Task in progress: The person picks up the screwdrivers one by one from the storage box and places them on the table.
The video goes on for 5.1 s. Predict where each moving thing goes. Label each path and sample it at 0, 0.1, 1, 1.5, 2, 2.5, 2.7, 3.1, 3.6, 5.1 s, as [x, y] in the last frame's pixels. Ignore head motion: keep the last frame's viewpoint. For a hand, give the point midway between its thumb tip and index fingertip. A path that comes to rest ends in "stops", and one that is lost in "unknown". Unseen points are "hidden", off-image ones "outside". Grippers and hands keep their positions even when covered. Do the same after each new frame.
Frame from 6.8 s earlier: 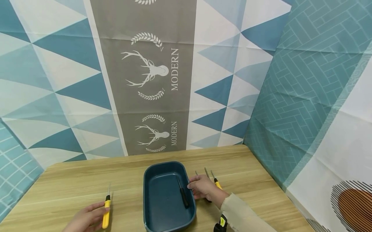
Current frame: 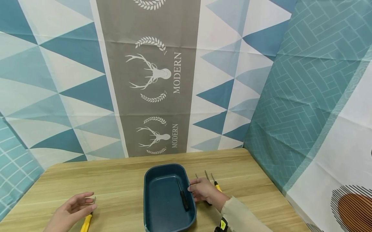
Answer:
left hand: [88, 200] [89, 200] [99, 198] [104, 197] [110, 196] [118, 193] [122, 192] [129, 192] [138, 190] [161, 189]

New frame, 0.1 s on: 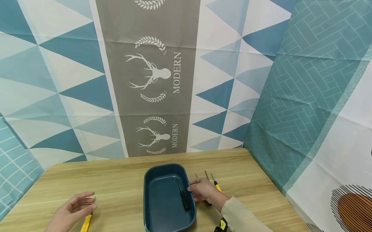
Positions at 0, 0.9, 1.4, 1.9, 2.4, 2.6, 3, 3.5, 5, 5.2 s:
left hand: [88, 200] [99, 198] [104, 197] [109, 195] [117, 193] [122, 192] [129, 191] [138, 190] [160, 189] [163, 189]

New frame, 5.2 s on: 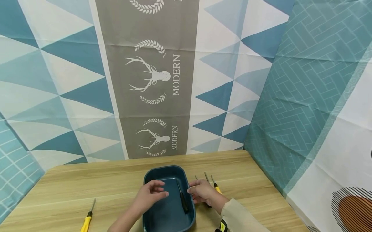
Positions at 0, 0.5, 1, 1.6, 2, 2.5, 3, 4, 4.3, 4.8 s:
left hand: [162, 191] [169, 192] [173, 192] [175, 194] [176, 197] [176, 198] [178, 199] [181, 201] stops

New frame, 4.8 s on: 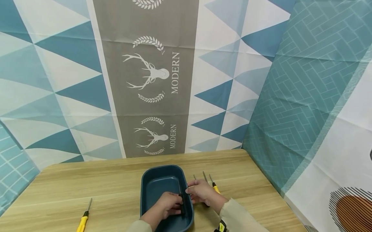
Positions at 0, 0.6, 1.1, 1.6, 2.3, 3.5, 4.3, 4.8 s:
black-handled screwdriver: [182, 200] [178, 195] [178, 193] [176, 193] [173, 191] [158, 192] [150, 193] [146, 194]
left hand: [178, 202] [176, 196] [175, 196] [174, 196] [171, 194] [154, 195] [146, 196] [142, 196]

